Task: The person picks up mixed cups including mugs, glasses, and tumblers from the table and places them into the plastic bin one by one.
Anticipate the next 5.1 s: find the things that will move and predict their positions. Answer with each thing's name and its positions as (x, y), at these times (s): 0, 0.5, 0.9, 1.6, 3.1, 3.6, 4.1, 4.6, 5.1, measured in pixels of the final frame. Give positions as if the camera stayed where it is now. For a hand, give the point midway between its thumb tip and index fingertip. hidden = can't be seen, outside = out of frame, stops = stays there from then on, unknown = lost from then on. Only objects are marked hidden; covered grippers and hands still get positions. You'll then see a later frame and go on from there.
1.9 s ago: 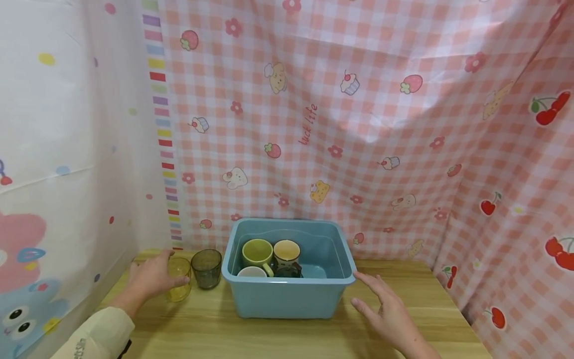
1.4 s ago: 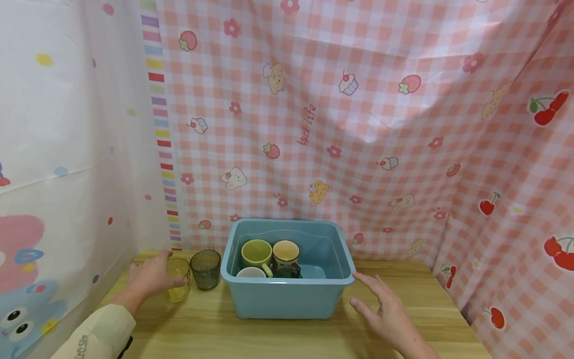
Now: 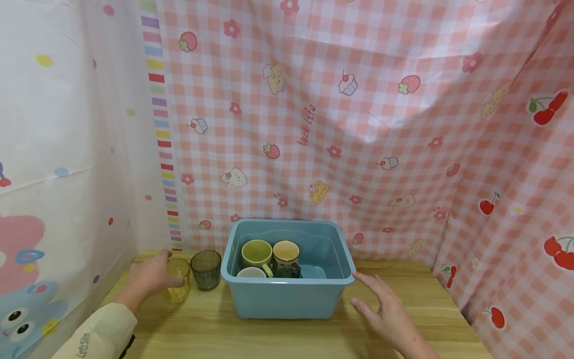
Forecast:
yellow translucent glass: (178, 280) (174, 281) (171, 274) (163, 260) (189, 233) (196, 230) (210, 227) (224, 227) (235, 227)
left hand: (182, 264) (179, 263) (175, 257) (163, 245) (185, 217) (192, 214) (207, 212) (222, 212) (232, 213)

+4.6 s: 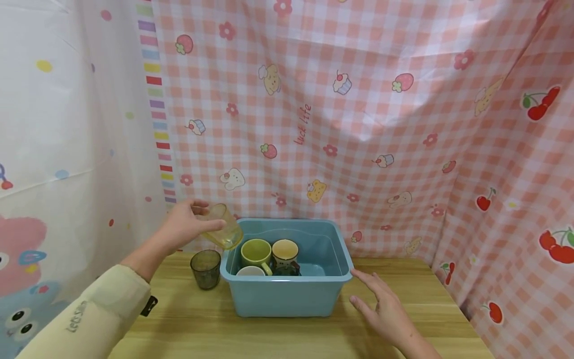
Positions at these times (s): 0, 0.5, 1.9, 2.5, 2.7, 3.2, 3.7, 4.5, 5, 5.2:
yellow translucent glass: (222, 226) (233, 227) (269, 234) (283, 243) (286, 244) (301, 247) (314, 254) (320, 258) (321, 261) (321, 263)
left hand: (220, 212) (230, 212) (267, 220) (281, 227) (286, 229) (303, 235) (316, 242) (323, 252) stops

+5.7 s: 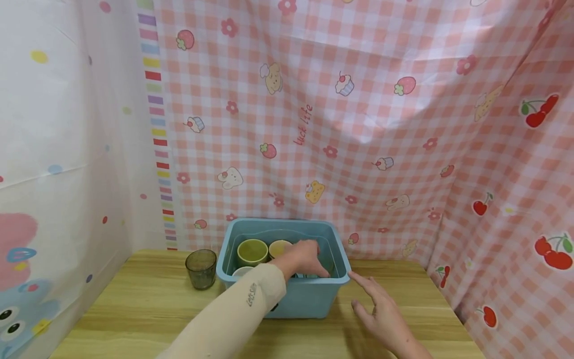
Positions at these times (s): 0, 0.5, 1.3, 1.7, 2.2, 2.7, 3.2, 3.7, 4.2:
yellow translucent glass: (319, 266) (323, 270) hidden hidden hidden hidden hidden (311, 274) (311, 274)
left hand: (321, 261) (321, 266) (319, 268) (319, 268) (318, 267) (323, 265) (330, 259) (307, 246) (280, 232)

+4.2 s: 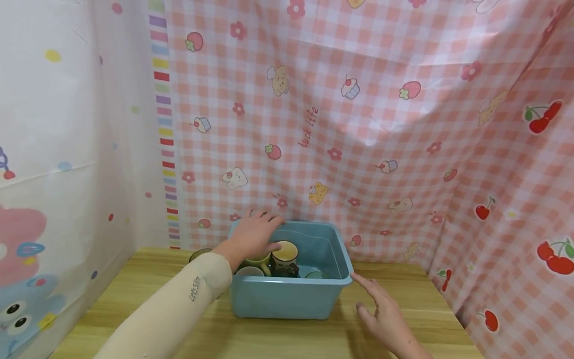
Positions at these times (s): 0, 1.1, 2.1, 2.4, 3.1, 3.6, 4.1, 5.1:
smoky gray glass: (200, 256) (200, 256) (205, 269) stops
left hand: (283, 232) (208, 235) (209, 253) (210, 254) stops

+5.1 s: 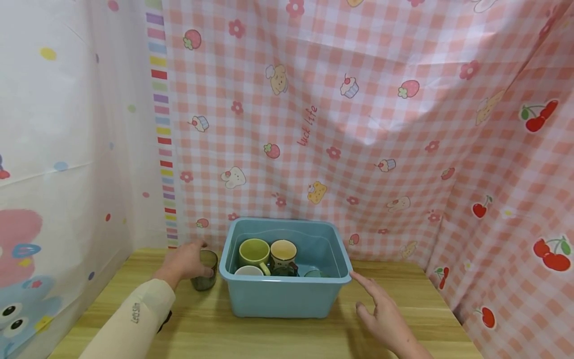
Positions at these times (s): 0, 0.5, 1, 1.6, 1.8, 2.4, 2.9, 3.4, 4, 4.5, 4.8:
smoky gray glass: (205, 270) (203, 267) (200, 255) (198, 247) (199, 243) (205, 234) (209, 227) (214, 225) (217, 225) (220, 225) (222, 226)
left hand: (212, 256) (212, 252) (210, 248) (207, 242) (207, 239) (212, 230) (216, 224) (221, 223) (225, 222) stops

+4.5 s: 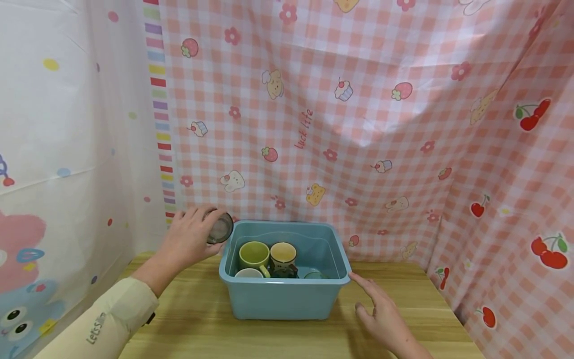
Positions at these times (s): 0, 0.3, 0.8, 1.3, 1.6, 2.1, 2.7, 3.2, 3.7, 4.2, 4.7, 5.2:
smoky gray glass: (219, 227) (221, 228) (224, 228) (228, 229) (230, 230) (234, 230) (237, 230) (240, 230) (242, 230) (245, 229) (249, 228) (253, 228)
left hand: (226, 225) (228, 225) (231, 225) (235, 226) (237, 226) (241, 226) (243, 226) (246, 227) (249, 227) (251, 225) (254, 225) (258, 225)

